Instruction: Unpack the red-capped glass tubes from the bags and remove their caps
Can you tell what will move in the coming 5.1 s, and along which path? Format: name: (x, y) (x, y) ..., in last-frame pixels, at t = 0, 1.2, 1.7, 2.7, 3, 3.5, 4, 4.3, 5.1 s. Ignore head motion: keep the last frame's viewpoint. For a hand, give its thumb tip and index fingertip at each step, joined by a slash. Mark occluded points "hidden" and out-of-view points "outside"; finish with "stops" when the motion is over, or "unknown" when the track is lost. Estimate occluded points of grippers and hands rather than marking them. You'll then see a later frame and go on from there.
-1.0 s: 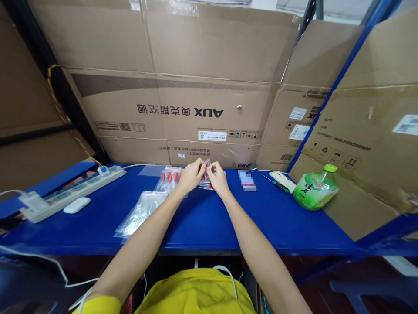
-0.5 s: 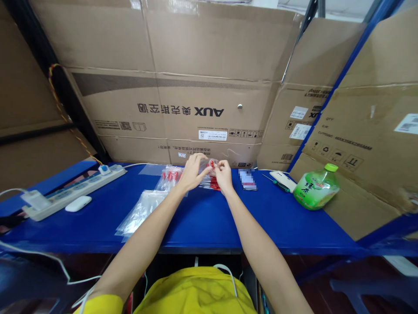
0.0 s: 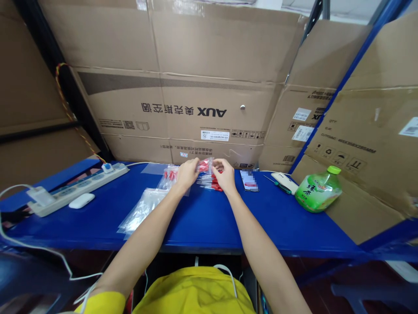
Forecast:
clear zip bag: (204, 167) (207, 173) (200, 168) (205, 166) (206, 163) (209, 168) (206, 173) (201, 176) (199, 185)
red-capped glass tube: (203, 167) (209, 170) (212, 169) (214, 170) hidden hidden hidden hidden hidden
left hand: (195, 169)/(200, 165) (202, 175)/(205, 169) (194, 172)/(194, 167) (211, 173)/(202, 169) (210, 174)/(202, 158) (208, 168)/(204, 168) (199, 157)/(201, 160) (201, 160)/(200, 163) (209, 168)/(208, 171)
right hand: (212, 167)/(213, 163) (209, 173)/(212, 166) (216, 169)/(218, 165) (217, 170)/(216, 166) (211, 167)/(212, 162) (224, 162)/(227, 158) (220, 163)/(224, 157) (214, 168)/(215, 159) (207, 171)/(209, 174)

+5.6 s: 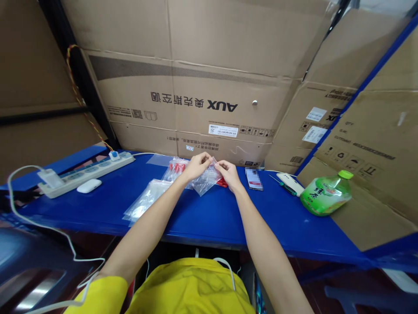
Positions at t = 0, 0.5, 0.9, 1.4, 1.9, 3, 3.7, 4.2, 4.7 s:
clear zip bag: (206, 178) (205, 176) (204, 175) (206, 172) (209, 173) (157, 202) (148, 197) stops
clear zip bag: hidden hidden hidden hidden hidden (186, 176) (188, 174) (199, 175) (202, 175)
red-capped glass tube: hidden hidden hidden hidden hidden hidden (190, 172) (203, 173) (207, 173)
left hand: (214, 160)/(212, 163) (213, 159)/(211, 163) (213, 159)/(211, 163) (211, 153)/(209, 160) (209, 154)/(207, 162) (152, 175)/(144, 167) (187, 164)/(190, 161) (207, 161)/(209, 161) (212, 162)/(207, 169)
right hand: (215, 165)/(215, 167) (215, 164)/(216, 167) (215, 164)/(215, 166) (219, 161)/(219, 165) (219, 160)/(221, 167) (227, 155)/(219, 164) (219, 160)/(215, 168) (212, 165)/(210, 168) (212, 164)/(212, 168)

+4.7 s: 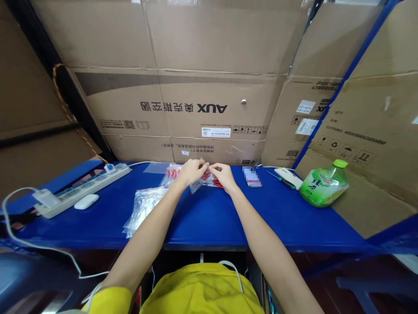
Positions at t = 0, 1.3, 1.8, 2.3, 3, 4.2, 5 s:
clear zip bag: (199, 179) (207, 173) (210, 170) (210, 169) (205, 168) stops
red-capped glass tube: (204, 176) (209, 174) (212, 167) (212, 167) (207, 168) (208, 167) (211, 166)
left hand: (208, 164)/(204, 173) (208, 166)/(206, 173) (206, 163)/(205, 169) (211, 161)/(209, 162) (202, 171)/(200, 170) (207, 167)/(205, 164) (205, 164)/(206, 165)
right hand: (208, 167)/(208, 170) (208, 168)/(211, 173) (218, 162)/(221, 166) (218, 167)/(211, 161) (214, 169)/(210, 163) (211, 171)/(209, 166) (214, 167)/(214, 164)

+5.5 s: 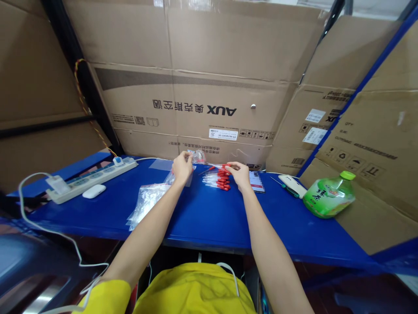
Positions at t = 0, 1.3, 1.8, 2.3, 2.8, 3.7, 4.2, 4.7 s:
clear zip bag: (197, 158) (210, 161) (205, 160) (206, 160) (213, 165) (206, 174) (205, 184) (204, 182)
left hand: (192, 156)/(192, 156) (205, 158)/(203, 160) (200, 158)/(198, 158) (202, 158)/(198, 155) (210, 160)/(210, 156) (212, 159)/(210, 162) (216, 165)/(214, 169) (215, 165)/(213, 168)
right hand: (225, 167)/(226, 164) (218, 166)/(216, 165) (228, 162)/(226, 163) (229, 168)/(226, 166) (225, 161)/(227, 159) (217, 166)/(215, 165) (214, 168)/(216, 170) (213, 168)/(214, 170)

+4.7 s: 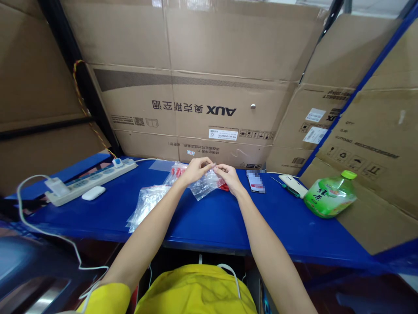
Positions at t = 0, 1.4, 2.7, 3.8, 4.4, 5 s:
clear zip bag: (204, 183) (205, 179) (207, 175) (157, 205) (157, 200) (152, 192)
left hand: (215, 165)/(213, 169) (214, 162)/(212, 165) (208, 154)/(207, 160) (144, 183)/(141, 177) (171, 207)/(165, 192) (165, 195)/(152, 188)
right hand: (213, 168)/(214, 171) (216, 167)/(216, 169) (219, 164)/(220, 169) (227, 158)/(218, 166) (223, 161)/(214, 169) (223, 160)/(214, 169)

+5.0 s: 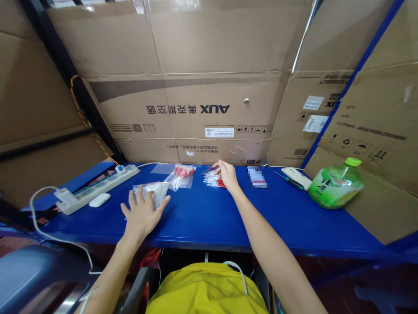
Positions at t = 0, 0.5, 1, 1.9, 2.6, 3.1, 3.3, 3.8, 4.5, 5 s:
clear zip bag: (152, 195) (146, 202) stops
clear zip bag with red-capped tube: hidden (186, 177) (189, 177) (189, 176) (212, 171) (215, 169) (216, 170) (213, 171) stops
left hand: (167, 197)/(154, 192) (189, 161)/(182, 153) (190, 165)/(186, 167) (198, 166)/(198, 161) (213, 171)/(213, 164) (214, 169)/(213, 162) (215, 168)/(213, 163) (216, 164)/(214, 171) (211, 163)/(210, 168) (213, 160)/(211, 165)
right hand: (220, 159)/(213, 168) (215, 163)/(211, 171) (215, 166)/(210, 173) (215, 165)/(212, 169) (216, 168)/(216, 171) (218, 168)/(217, 172) (219, 168)/(219, 171) (215, 168)/(215, 172) (220, 168)/(221, 173) (219, 171)/(210, 164)

